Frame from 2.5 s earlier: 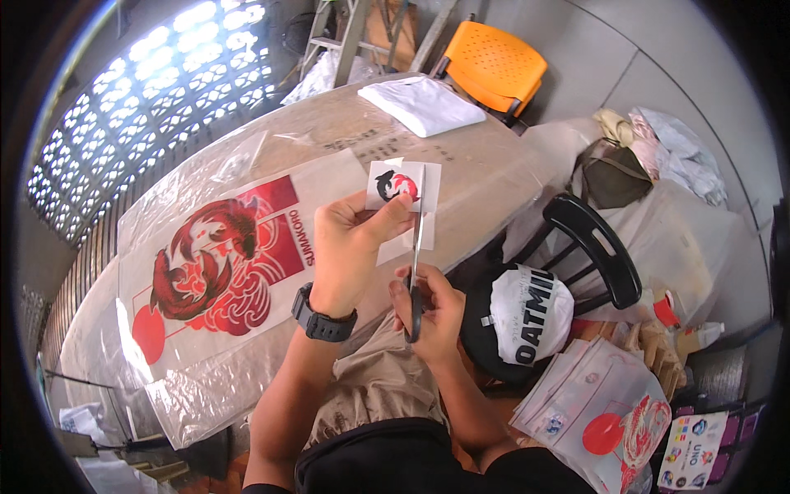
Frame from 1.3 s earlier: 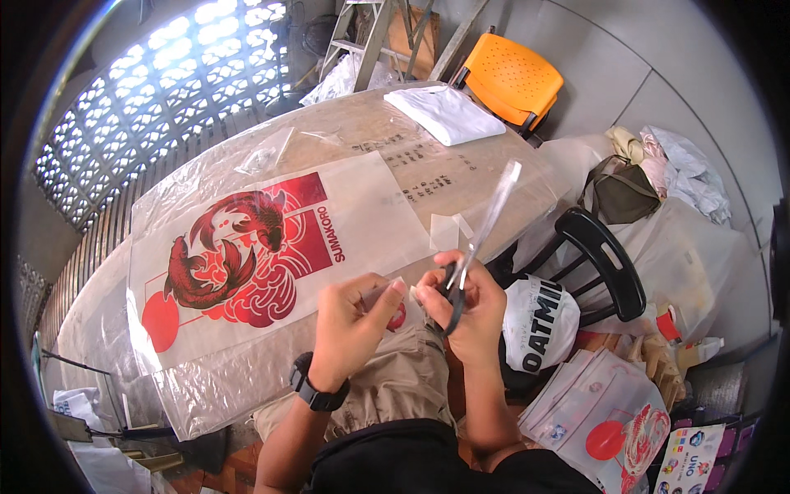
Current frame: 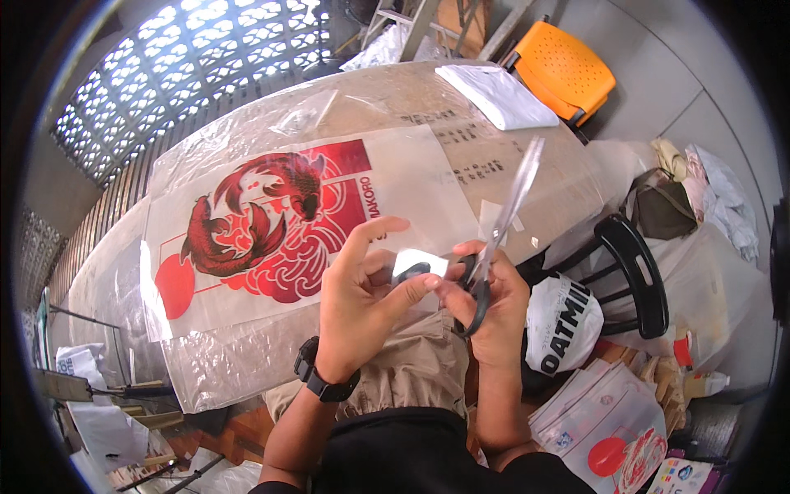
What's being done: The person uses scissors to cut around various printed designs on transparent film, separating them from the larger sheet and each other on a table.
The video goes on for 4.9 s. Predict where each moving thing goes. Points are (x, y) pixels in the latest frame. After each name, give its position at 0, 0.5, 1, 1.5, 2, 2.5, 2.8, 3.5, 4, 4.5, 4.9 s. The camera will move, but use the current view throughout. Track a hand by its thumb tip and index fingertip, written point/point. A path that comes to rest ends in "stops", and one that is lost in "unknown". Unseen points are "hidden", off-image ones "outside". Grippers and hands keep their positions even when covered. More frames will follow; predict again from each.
black-handled scissors: (491, 249) (443, 308) (435, 291) (436, 290) (443, 292) (445, 290) (449, 289) (485, 267) (528, 211) (442, 283) (436, 300)
small black and red koi logo film: (420, 268) (404, 200) (416, 192) (422, 198) (430, 203) (437, 204) (443, 205) (484, 197) (435, 232) (353, 201) (409, 210)
left hand: (428, 278)/(404, 233) (408, 238)/(393, 199) (425, 234)/(403, 186) (430, 238)/(408, 185) (437, 244)/(417, 191) (443, 247)/(421, 194) (448, 245)/(425, 191) (487, 223)/(478, 189) (423, 244)/(439, 215) (358, 222)/(350, 197) (420, 237)/(403, 201)
right hand: (437, 291)/(457, 247) (411, 339)/(420, 311) (403, 325)/(412, 297) (402, 323)/(415, 299) (407, 323)/(420, 300) (412, 320)/(425, 300) (416, 320)/(426, 301) (461, 277)/(463, 272) (474, 225)/(493, 197) (412, 315)/(422, 283) (404, 339)/(412, 310)

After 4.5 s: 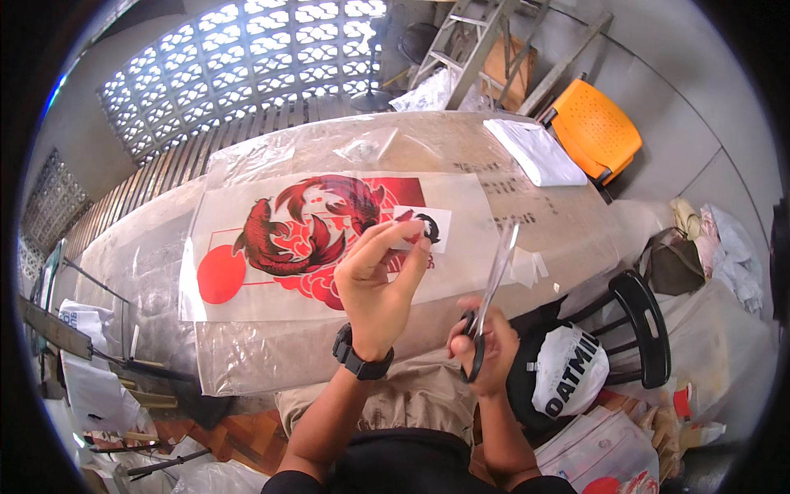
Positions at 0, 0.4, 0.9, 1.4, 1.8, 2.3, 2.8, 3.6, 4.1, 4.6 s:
black-handled scissors: (485, 306) (469, 323) (477, 319) (492, 316) (496, 315) (509, 306) (571, 242) (579, 245) stops
small black and red koi logo film: (422, 230) (472, 244) (481, 248) (507, 250) (514, 251) (521, 248) (465, 269) (395, 280) (550, 153) (548, 156)
large red koi print film sheet: (331, 242) (331, 242) (331, 242) (331, 242) (331, 242) (331, 242) (331, 242) (331, 242) (337, 245) (333, 265)
left hand: (423, 248)/(421, 226) (471, 267)/(463, 236) (481, 272)/(473, 236) (503, 273)/(498, 238) (509, 273)/(505, 242) (514, 268)/(512, 238) (461, 285)/(455, 232) (388, 302)/(387, 283) (215, 308)/(214, 297) (184, 291)/(160, 280)
right hand: (450, 334)/(461, 309) (438, 356)/(448, 332) (446, 346)/(456, 330) (465, 342)/(474, 328) (472, 338)/(479, 328) (490, 319)/(499, 304) (572, 252)/(583, 239) (397, 281)/(395, 272) (553, 153)/(557, 156) (592, 267)/(599, 260)

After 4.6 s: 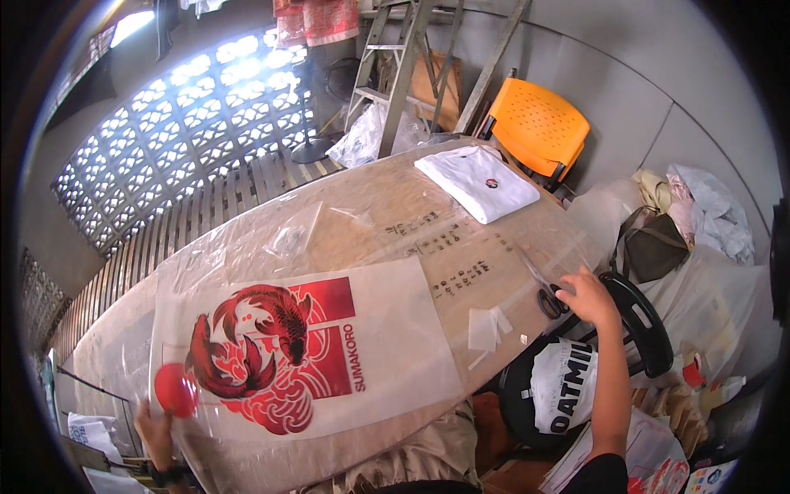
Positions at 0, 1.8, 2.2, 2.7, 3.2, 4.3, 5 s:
black-handled scissors: (541, 282) (516, 403) (440, 461) (403, 482) (391, 482) stops
large red koi print film sheet: (299, 350) (263, 348) (312, 411) (277, 389) (282, 397) stops
left hand: (168, 409)/(145, 399) (201, 271)/(211, 252) (291, 414)/(262, 365) (332, 424)/(293, 380) (340, 438)/(299, 396) (347, 440)/(300, 397) (350, 442)/(299, 397)
right hand: (560, 291)/(566, 279) (502, 439)/(503, 385) (442, 493)/(436, 458) outside/(404, 493) outside/(390, 484) stops

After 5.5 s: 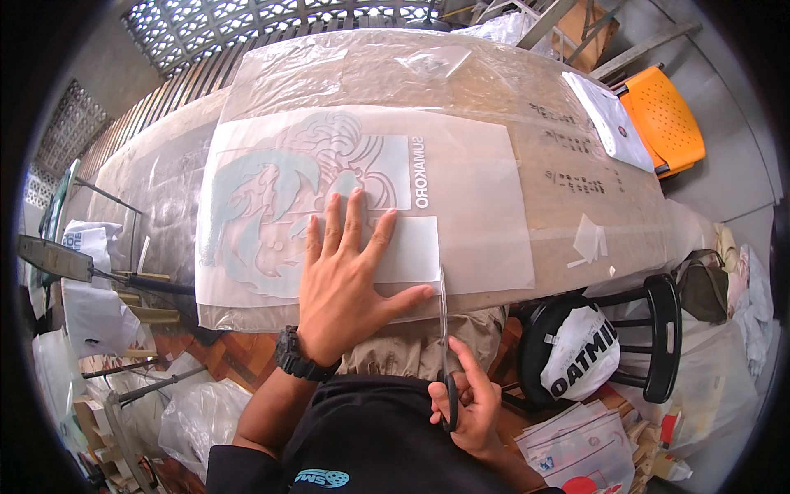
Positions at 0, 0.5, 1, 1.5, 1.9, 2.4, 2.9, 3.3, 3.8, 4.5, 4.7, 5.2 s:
black-handled scissors: (446, 348) (447, 339) (446, 322) (446, 308) (448, 296) (444, 273) (444, 239) (440, 197) (434, 146) (547, 167) (519, 263) (434, 376)
large red koi print film sheet: (359, 210) hidden hidden hidden (352, 203) (348, 199) (347, 198) (346, 197) (327, 198) (339, 170) (314, 160) (311, 164)
wide blank film offcut: hidden hidden hidden hidden hidden hidden hidden hidden (497, 188) (561, 180) (556, 197) (556, 197)
right hand: (428, 388)/(450, 338) (428, 375)/(450, 327) (430, 359)/(450, 311) (431, 342)/(450, 297) (429, 325)/(447, 285) (431, 295)/(445, 262) (428, 252)/(443, 226) (423, 206)/(438, 189) (415, 144)/(435, 133) (541, 209)/(553, 180) (498, 276)/(511, 240) (425, 420)/(416, 385)

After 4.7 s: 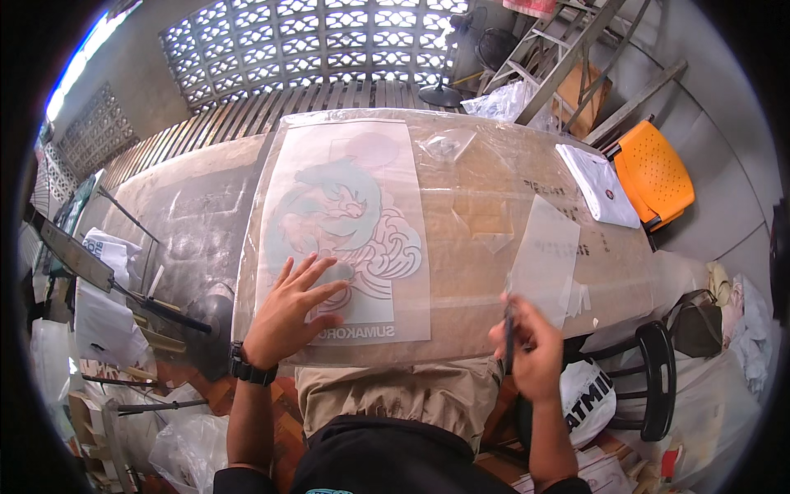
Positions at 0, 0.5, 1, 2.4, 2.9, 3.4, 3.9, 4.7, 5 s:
black-handled scissors: (509, 319) (437, 413) (425, 405) (421, 393) (426, 371) (426, 345) (424, 322) (417, 265) (415, 239)
large red koi print film sheet: (346, 230) (343, 233) (340, 251) (338, 256) (335, 255) (335, 251) (335, 248) (335, 238) (335, 236)
left hand: (341, 322)/(346, 283) (399, 349)/(390, 294) (400, 348)/(384, 294) (398, 351)/(383, 300) (401, 353)/(386, 301) unknown
right hand: (492, 330)/(503, 301) (428, 448)/(421, 423) (413, 437)/(409, 422) (403, 420)/(418, 389) (408, 393)/(429, 353) (411, 367)/(430, 334) (410, 340)/(427, 316) (403, 272)/(418, 258) (400, 240)/(415, 232)

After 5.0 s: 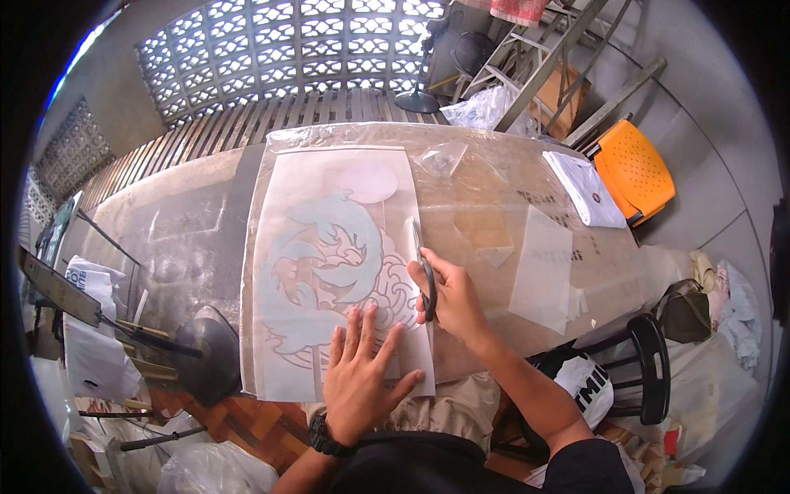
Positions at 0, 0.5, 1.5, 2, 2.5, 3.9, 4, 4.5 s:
black-handled scissors: (421, 259) (414, 223) (419, 161) (478, 236) (498, 235) (593, 205) (565, 277) (434, 410)
large red koi print film sheet: (339, 262) (335, 263) (342, 266) (294, 277) (303, 268) (333, 288) (329, 287) (344, 287)
long thin film strip: hidden hidden (459, 274) (459, 274) (487, 272) (561, 245) stops
left hand: (418, 373)/(399, 327) (419, 373)/(398, 327) (423, 386)/(406, 342) (344, 372)/(332, 350) (301, 348)/(288, 326) (360, 337)/(338, 295) (363, 339)/(338, 294) (388, 344)/(361, 296)
right hand: (410, 263)/(418, 251) (401, 219)/(412, 213) (402, 145)/(409, 167) (476, 250)/(485, 245) (516, 265)/(506, 239) (574, 221)/(584, 215) (561, 274)/(548, 281) (431, 437)/(420, 423)

